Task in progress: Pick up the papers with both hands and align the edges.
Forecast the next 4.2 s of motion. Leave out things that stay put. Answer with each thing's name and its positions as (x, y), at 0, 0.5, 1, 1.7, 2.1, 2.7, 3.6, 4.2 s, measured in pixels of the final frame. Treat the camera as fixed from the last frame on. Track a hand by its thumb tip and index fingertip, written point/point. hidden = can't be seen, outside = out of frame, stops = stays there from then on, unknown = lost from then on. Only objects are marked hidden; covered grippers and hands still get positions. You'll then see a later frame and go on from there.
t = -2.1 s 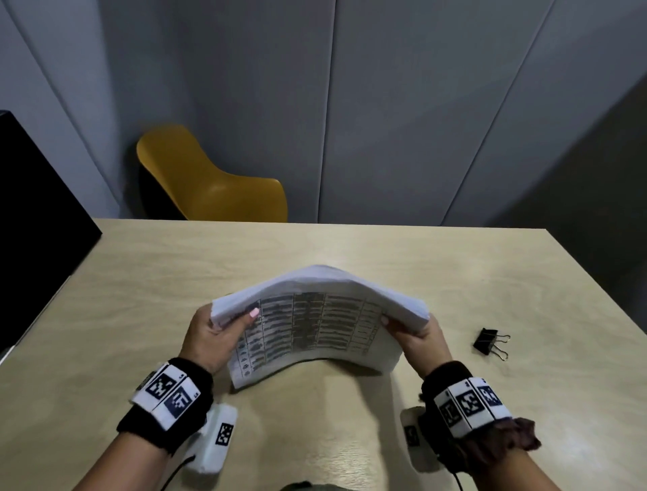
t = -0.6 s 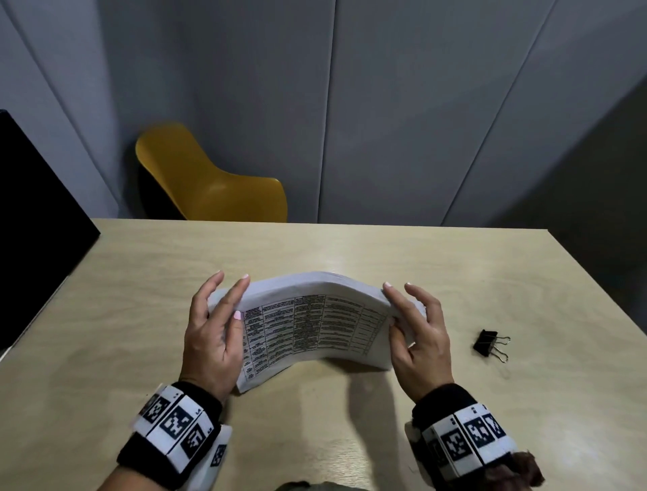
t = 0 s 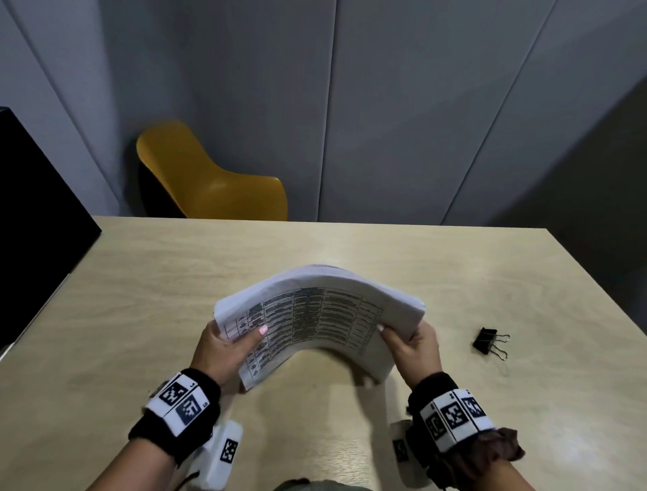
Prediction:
stack of printed papers: (316, 314) (313, 330) (328, 300) (323, 308) (324, 306) (325, 310) (326, 315) (325, 320)
left hand: (263, 323)/(257, 312) (258, 327)/(256, 325) (269, 340)/(271, 316) (278, 289)/(282, 276) (268, 285)/(270, 271) (258, 274)/(268, 243) (268, 278)/(243, 237) (254, 270)/(249, 251)
right hand: (374, 325)/(381, 319) (374, 331)/(384, 315) (377, 313)/(389, 318) (363, 312)/(363, 304) (384, 288)/(381, 272) (390, 284)/(395, 241) (390, 291)/(417, 243) (409, 271)/(390, 272)

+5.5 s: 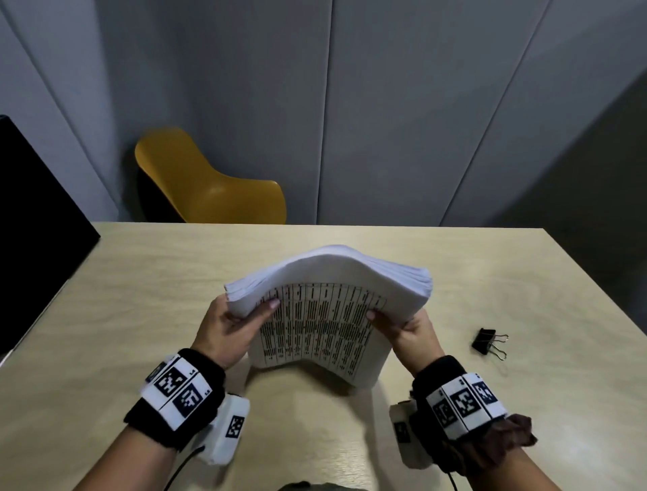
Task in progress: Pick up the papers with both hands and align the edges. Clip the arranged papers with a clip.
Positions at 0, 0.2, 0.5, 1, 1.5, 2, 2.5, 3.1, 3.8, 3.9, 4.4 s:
stack of printed papers: (325, 314) (321, 324) (320, 323) (313, 391) (314, 403) (314, 403) (313, 402) (317, 404) (318, 408) stops
black binder clip: (485, 341) (485, 341) (485, 341) (485, 341) (485, 341) (458, 342) (346, 373) (351, 324) (327, 318) (327, 319) (330, 324)
left hand: (290, 299)/(282, 283) (285, 322)/(274, 307) (278, 332)/(277, 320) (292, 370)/(273, 359) (282, 388)/(271, 378) (284, 387)/(268, 377) (284, 385)/(269, 376) (285, 385)/(279, 382) (284, 387)/(275, 382) (285, 386)/(279, 382) (287, 389)/(287, 390)
right hand: (364, 314)/(365, 297) (360, 331)/(359, 324) (361, 339)/(361, 328) (350, 384)/(359, 364) (488, 341)/(500, 353) (466, 340)/(464, 342) (344, 373)/(359, 374) (359, 330)/(359, 305) (332, 315)/(326, 296) (331, 319)/(322, 294) (332, 347)/(321, 331)

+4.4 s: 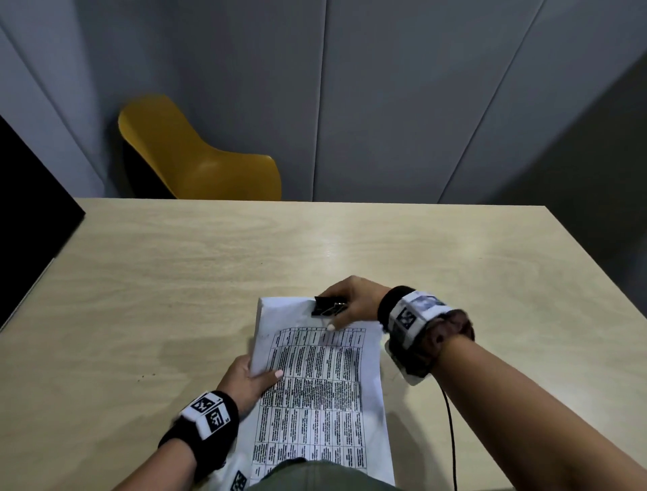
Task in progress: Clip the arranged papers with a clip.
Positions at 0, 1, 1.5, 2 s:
stack of printed papers: (315, 390) (315, 384) (299, 352) (296, 345)
black binder clip: (328, 306) (322, 300) (292, 279) (295, 273)
left hand: (283, 369)/(283, 370) (284, 373)/(278, 367) (266, 332)/(249, 315) (257, 332)/(231, 301)
right hand: (329, 328)/(318, 311) (323, 299)/(325, 295) (347, 330)/(352, 311) (349, 341)/(351, 314)

